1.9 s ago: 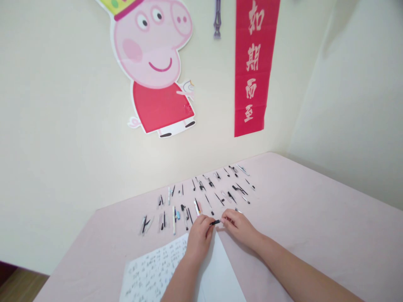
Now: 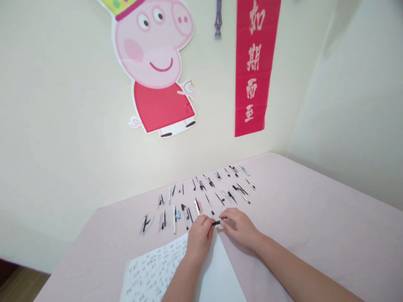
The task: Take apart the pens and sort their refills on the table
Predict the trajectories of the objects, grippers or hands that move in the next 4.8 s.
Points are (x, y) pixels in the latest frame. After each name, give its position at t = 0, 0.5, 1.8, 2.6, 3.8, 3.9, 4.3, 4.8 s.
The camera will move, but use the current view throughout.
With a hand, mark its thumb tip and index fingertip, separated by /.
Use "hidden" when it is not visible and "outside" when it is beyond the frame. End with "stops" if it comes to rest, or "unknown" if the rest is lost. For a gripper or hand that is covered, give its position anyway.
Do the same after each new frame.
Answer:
left hand: (212, 226)/(216, 224) (213, 226)/(216, 220) (200, 223)/(206, 216) stops
right hand: (224, 223)/(220, 222) (222, 226)/(220, 226) (212, 238)/(207, 237) (213, 240)/(208, 241) (214, 240)/(209, 241) (214, 239)/(209, 240) (215, 240)/(210, 241) (214, 237)/(208, 237)

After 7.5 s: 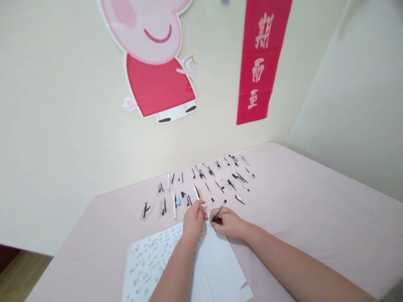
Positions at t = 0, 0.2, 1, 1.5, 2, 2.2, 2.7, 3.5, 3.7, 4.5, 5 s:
clear pen with black grip: (219, 211) (219, 211) (240, 207) (237, 201) (231, 207) (226, 213) (221, 220) (235, 197) (235, 198) (231, 199) (229, 200)
clear pen cap with black clip: (240, 200) (240, 200) hidden hidden (229, 197) (220, 202) (215, 207) (210, 203) (212, 204) stops
left hand: (200, 209)/(206, 204) (200, 209)/(206, 204) (200, 208)/(205, 203) (202, 206)/(205, 203) (202, 206)/(206, 203) (205, 207)/(207, 204) (214, 211)/(215, 211) (206, 203)/(205, 203) (208, 203)/(206, 204) (214, 208)/(211, 208) (213, 209)/(211, 209)
right hand: (217, 224)/(212, 225) (218, 223)/(212, 225) (230, 197)/(224, 193) (239, 197)/(237, 191) (232, 201)/(228, 195) (223, 206)/(220, 199) (216, 214)/(213, 209) (223, 196)/(224, 199) (222, 198)/(223, 201) (219, 201)/(224, 204) (219, 202)/(224, 205)

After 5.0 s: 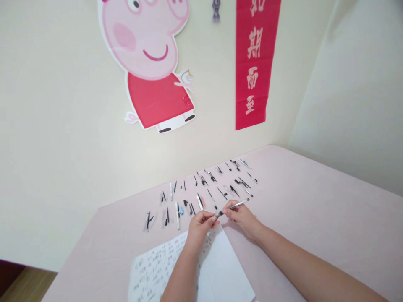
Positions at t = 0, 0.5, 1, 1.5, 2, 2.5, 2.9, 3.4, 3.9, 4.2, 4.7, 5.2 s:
clear pen with black grip: (232, 207) (230, 208) (221, 204) (211, 210) (213, 205) (236, 179) (265, 174) (262, 176) (260, 175) (259, 174) (254, 168) (250, 163)
clear pen cap with black clip: (217, 216) (217, 215) (209, 208) (199, 209) (200, 200) (226, 167) (259, 165) (256, 170) (253, 168) (251, 167) (249, 162) (244, 158)
left hand: (217, 217)/(214, 217) (217, 217)/(214, 217) (204, 209)/(203, 210) (194, 207)/(195, 206) (196, 207)/(192, 201) (212, 215)/(211, 211) (211, 218)/(213, 214) stops
right hand: (222, 210)/(227, 213) (222, 209)/(227, 213) (231, 199)/(232, 200) (227, 213)/(225, 214) (228, 211)/(227, 212) (242, 189)/(243, 190) (271, 182)/(271, 185) (272, 183)/(272, 184) (271, 182)/(272, 184) (268, 181)/(271, 183) (262, 174)/(265, 175) (257, 169)/(260, 171)

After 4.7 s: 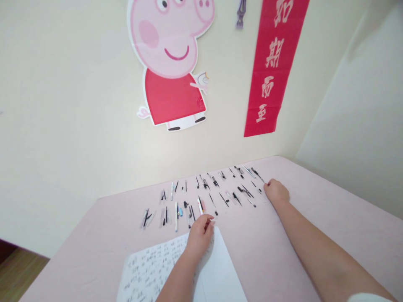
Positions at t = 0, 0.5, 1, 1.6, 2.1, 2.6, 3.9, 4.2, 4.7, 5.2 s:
black ink refill: (254, 185) (254, 185) (254, 185) (254, 185) (255, 185) (257, 187) (263, 190) (246, 193) (226, 218) (224, 215)
translucent empty pen barrel: hidden hidden hidden hidden hidden hidden (263, 192) (245, 199) (224, 220) (223, 221)
right hand: (266, 185)/(269, 186) (262, 179)/(264, 181) (261, 177)/(264, 179) (260, 189)/(260, 187) (255, 191)/(254, 187) (259, 193)/(258, 190) (272, 196)/(268, 196) (253, 202)/(249, 204) (237, 224)/(233, 226) (236, 224)/(234, 225)

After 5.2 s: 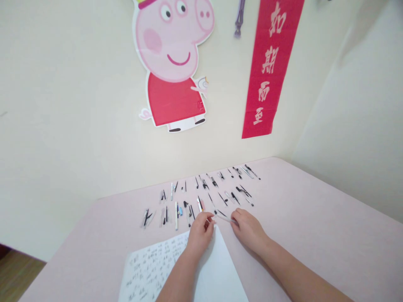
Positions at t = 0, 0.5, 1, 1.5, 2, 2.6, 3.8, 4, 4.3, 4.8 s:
translucent empty pen barrel: (222, 219) (220, 223) (215, 225) (208, 216) (206, 213) (196, 207) stops
left hand: (212, 222)/(214, 217) (216, 221)/(217, 219) (209, 213)/(212, 216) (200, 209)/(201, 210) (196, 208)/(198, 209) (191, 209)/(192, 207) (189, 209)/(190, 206) (190, 208)/(191, 206) stops
right hand: (234, 222)/(232, 223) (227, 222)/(227, 224) (227, 221)/(226, 224) (241, 220)/(237, 221) (244, 225)/(242, 228) (240, 222)/(238, 225) (239, 221)/(236, 225) (238, 220)/(237, 224) (236, 215)/(234, 220) (234, 208)/(230, 210)

